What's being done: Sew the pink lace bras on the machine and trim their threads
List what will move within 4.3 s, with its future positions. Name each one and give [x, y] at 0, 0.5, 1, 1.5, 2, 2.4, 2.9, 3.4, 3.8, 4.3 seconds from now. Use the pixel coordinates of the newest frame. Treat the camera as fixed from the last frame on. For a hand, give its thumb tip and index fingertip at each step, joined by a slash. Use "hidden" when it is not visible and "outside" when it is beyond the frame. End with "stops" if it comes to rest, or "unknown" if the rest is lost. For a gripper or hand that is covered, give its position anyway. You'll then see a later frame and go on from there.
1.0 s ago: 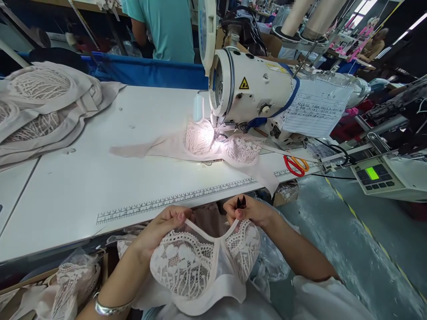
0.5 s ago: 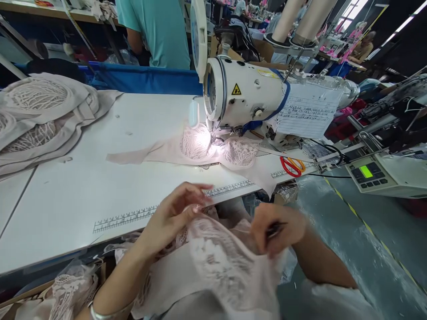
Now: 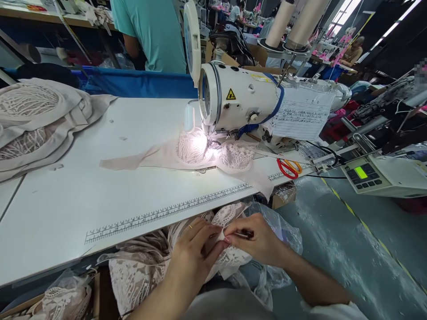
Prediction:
pink lace bra: [217, 249] [211, 249] [207, 247] [207, 245] [213, 255] [225, 248] [234, 242] [238, 245] [235, 244] [231, 243]
black thread snips: [246, 234] [242, 234] [267, 217] [262, 208] [249, 226] [263, 218] [272, 208] [267, 214] hidden hidden
left hand: [221, 236]/[224, 232] [207, 229]/[207, 231] [190, 226]/[190, 226] [189, 222]/[187, 225] [233, 239]/[234, 237] [230, 221]/[225, 236] [234, 218]/[227, 233] [245, 214]/[243, 217] [245, 209]/[241, 216] [242, 208]/[239, 212]
right hand: [225, 237]/[223, 243] [235, 224]/[233, 231] [249, 219]/[253, 223] [245, 206]/[248, 211] [236, 232]/[240, 233] [243, 226]/[245, 216] [250, 210]/[261, 210] [245, 216]/[252, 209] [258, 202]/[246, 209] [251, 201]/[246, 199]

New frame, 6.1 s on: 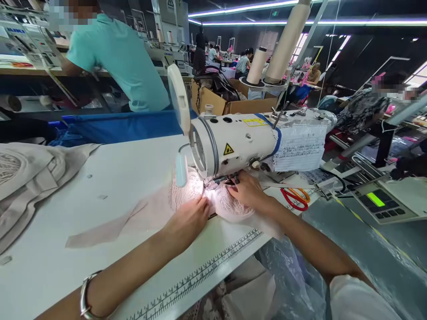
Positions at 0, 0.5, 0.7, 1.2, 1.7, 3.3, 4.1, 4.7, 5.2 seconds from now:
black thread snips: [233, 180] [230, 193] [228, 198] [226, 200] stops
left hand: [202, 215]/[212, 211] [194, 215]/[207, 208] [194, 211]/[207, 200] [185, 203]/[202, 201] [187, 205]/[203, 201] stops

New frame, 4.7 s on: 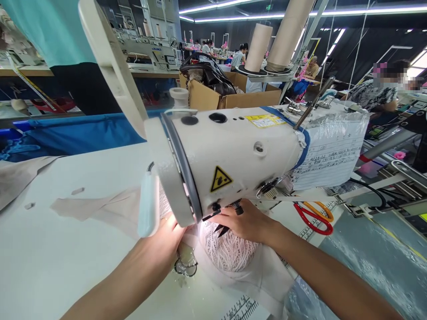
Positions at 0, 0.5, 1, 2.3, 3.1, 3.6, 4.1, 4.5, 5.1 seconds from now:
pink lace bra: [196, 231] [198, 227] [199, 227] [207, 227] [208, 234] [205, 237] [200, 241] [207, 245] [200, 251]
black thread snips: [223, 229] [223, 228] [225, 227] [224, 210] [223, 211] [224, 227] [222, 227] [224, 227] [229, 237]
right hand: [224, 216]/[204, 218] [226, 216]/[204, 216] [232, 215]/[207, 218] [225, 213]/[221, 209] [220, 212]/[218, 207] [229, 218]/[206, 218] [224, 220]/[205, 216] [226, 221]/[206, 218] [220, 224]/[213, 232]

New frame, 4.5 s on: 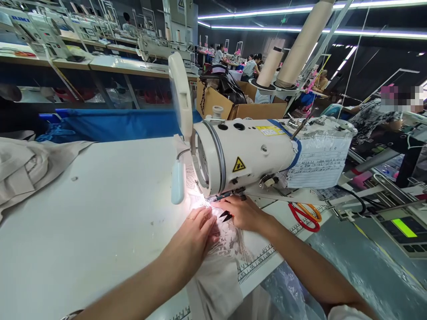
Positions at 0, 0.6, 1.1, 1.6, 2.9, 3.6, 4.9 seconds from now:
pink lace bra: [212, 227] [205, 231] [193, 232] [187, 233] [176, 209] [177, 203] [153, 189]
black thread snips: [227, 216] [231, 223] [229, 223] [230, 224] [230, 222] [232, 224] [235, 214]
left hand: [208, 225]/[215, 223] [206, 233]/[217, 217] [200, 214]/[205, 219] unknown
right hand: [228, 212]/[212, 207] [224, 211]/[218, 217] [225, 210]/[210, 213] [226, 211]/[210, 214] [227, 210]/[212, 212] [227, 212]/[218, 219] [224, 213]/[231, 219]

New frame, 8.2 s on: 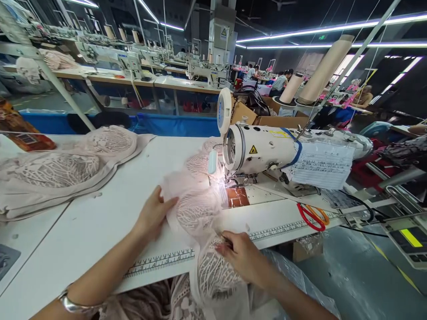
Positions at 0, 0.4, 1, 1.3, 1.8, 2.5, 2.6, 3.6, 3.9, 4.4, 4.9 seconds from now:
pink lace bra: [206, 238] [228, 235] [236, 221] [238, 225] [238, 227] [238, 226] [238, 226] [238, 226] [234, 221] [232, 220] [233, 213]
black thread snips: [227, 242] [244, 232] [237, 190] [236, 194] [231, 201] [229, 202] [229, 202] [233, 200] [229, 196] [240, 215] [240, 205]
left hand: [182, 195]/[173, 183] [225, 229]/[235, 217] [226, 203]/[233, 203] [229, 206]/[228, 195] [229, 208]/[227, 202] [227, 208]/[228, 192] [227, 208]/[228, 191] [222, 216]/[232, 206] [217, 204]/[227, 203] [224, 209]/[230, 204] [227, 207]/[231, 203]
right hand: [218, 243]/[226, 251] [245, 231]/[245, 240] [231, 190]/[232, 191] [232, 193]/[232, 194] [234, 198]/[230, 196] [234, 199]/[226, 190] [234, 199]/[226, 190] [235, 199]/[226, 194] [233, 194]/[228, 195] [238, 211]/[240, 213] [243, 206]/[230, 192]

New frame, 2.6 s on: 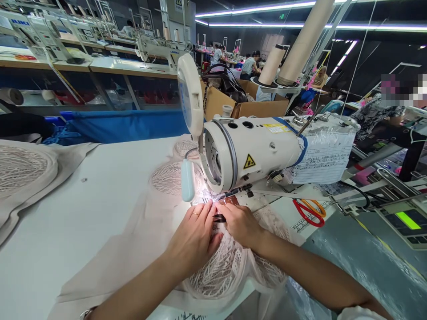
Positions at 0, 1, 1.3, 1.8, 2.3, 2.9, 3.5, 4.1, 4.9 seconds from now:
pink lace bra: [237, 252] [237, 249] [231, 244] [227, 246] [228, 237] [225, 231] [224, 226] [224, 226] [221, 219]
black thread snips: [220, 219] [224, 215] [219, 211] [237, 235] [234, 219] [231, 216] [231, 214] [238, 211] [235, 215]
left hand: [219, 231]/[216, 207] [215, 241]/[224, 223] [205, 227]/[218, 222] [215, 235]/[222, 224] [219, 235]/[223, 224] [220, 238]/[218, 218] [217, 232]/[215, 215] [220, 233]/[218, 212] [215, 225]/[215, 208]
right hand: [225, 214]/[213, 202] [227, 214]/[215, 210] [223, 207]/[217, 209] [233, 230]/[236, 232] [237, 220]/[218, 205] [234, 214]/[216, 204] [232, 208]/[217, 211] [232, 216]/[231, 201] [235, 204]/[219, 205]

